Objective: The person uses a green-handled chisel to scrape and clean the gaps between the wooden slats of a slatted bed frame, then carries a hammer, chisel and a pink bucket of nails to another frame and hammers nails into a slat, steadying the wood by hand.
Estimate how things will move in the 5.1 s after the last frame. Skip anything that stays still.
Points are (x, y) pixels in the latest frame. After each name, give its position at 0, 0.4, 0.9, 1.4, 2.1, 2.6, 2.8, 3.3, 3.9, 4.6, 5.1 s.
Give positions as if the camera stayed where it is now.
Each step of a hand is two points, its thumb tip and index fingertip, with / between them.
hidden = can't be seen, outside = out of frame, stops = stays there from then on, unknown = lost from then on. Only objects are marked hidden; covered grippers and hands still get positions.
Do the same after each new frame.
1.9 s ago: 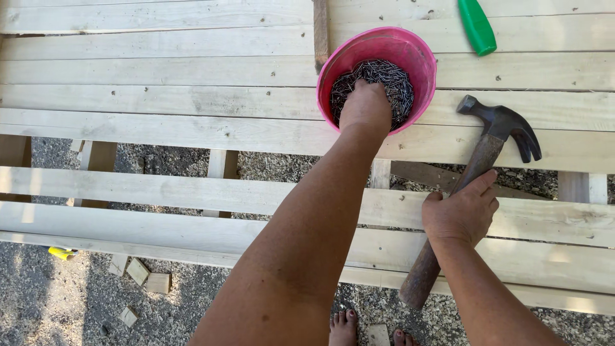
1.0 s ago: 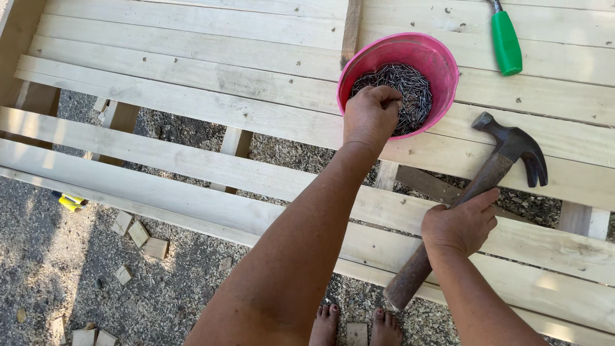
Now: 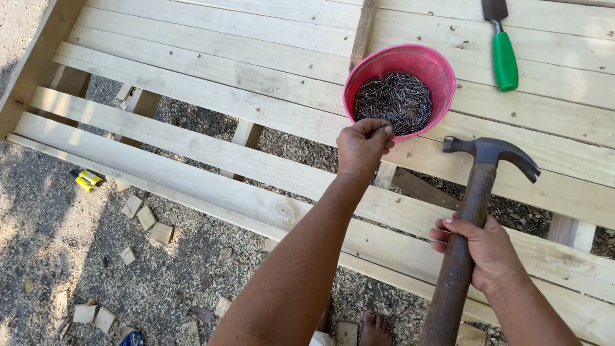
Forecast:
claw hammer with wooden handle: (471, 216) (437, 240) (439, 249) (435, 248) (433, 249) (431, 249) (431, 250) (430, 251) (428, 250) (426, 253) (435, 254)
small metal nail: (389, 132) (379, 190) (382, 200) (385, 201) (381, 205) (367, 190) (369, 191) (377, 204) (380, 208) stops
left hand: (387, 131)/(390, 129) (380, 193)/(380, 190) (384, 201)/(385, 198) (382, 205)/(383, 202) (374, 205)/(378, 205) (365, 195)/(371, 182) (374, 195)/(373, 187) (381, 199)/(378, 197) (380, 204)/(380, 204) (383, 205)/(381, 205) (370, 206)/(376, 204)
right hand: (451, 220)/(456, 220) (425, 278)/(440, 275) (426, 284)/(443, 264) (424, 291)/(438, 286) (424, 291)/(439, 287) (422, 290)/(438, 289) (421, 290)/(437, 290) (421, 291)/(437, 290) (417, 291)/(432, 293) (421, 297)/(434, 299) (427, 299)/(442, 300)

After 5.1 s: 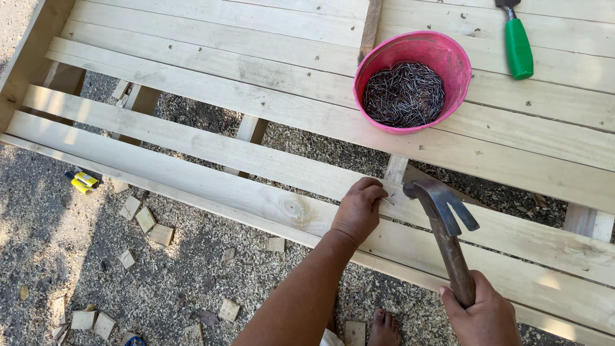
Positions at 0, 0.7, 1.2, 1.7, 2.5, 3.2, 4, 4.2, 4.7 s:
claw hammer with wooden handle: (448, 245) (447, 246) (434, 242) (449, 245) (452, 249) (433, 242) (434, 253) stops
left hand: (380, 197)/(386, 195) (365, 188)/(368, 178) (366, 193)/(368, 184) (359, 179)/(364, 174) (358, 182)/(363, 175) (358, 180)/(362, 176) (357, 156)/(365, 146) (371, 162)/(381, 153) (374, 134)/(381, 131)
right hand: (441, 290)/(456, 291) (433, 283)/(449, 286) (428, 284)/(440, 287) (437, 291)/(450, 290) (435, 292)/(448, 292) (425, 290)/(436, 288) (460, 273)/(465, 296) (508, 199)/(498, 202) (491, 191)/(486, 188)

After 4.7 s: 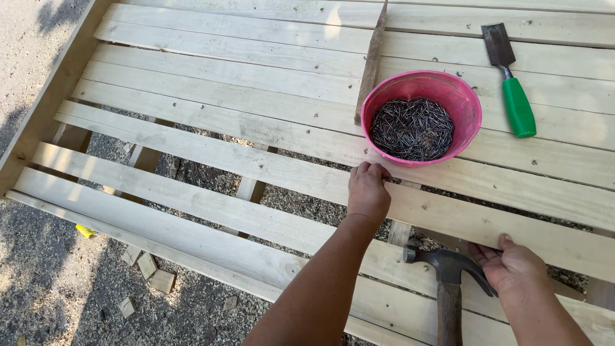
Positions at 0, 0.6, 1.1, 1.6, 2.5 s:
long pale wooden slat: (327, 184) (327, 194) (324, 200) stops
left hand: (378, 181)/(384, 178) (370, 203)/(380, 199) (370, 209)/(378, 206) (397, 210)/(399, 206) (400, 213)/(400, 211)
right hand: (504, 237)/(499, 232) (529, 253)/(533, 259) (469, 249)/(492, 228) (448, 296)/(457, 326) (452, 326)/(439, 326)

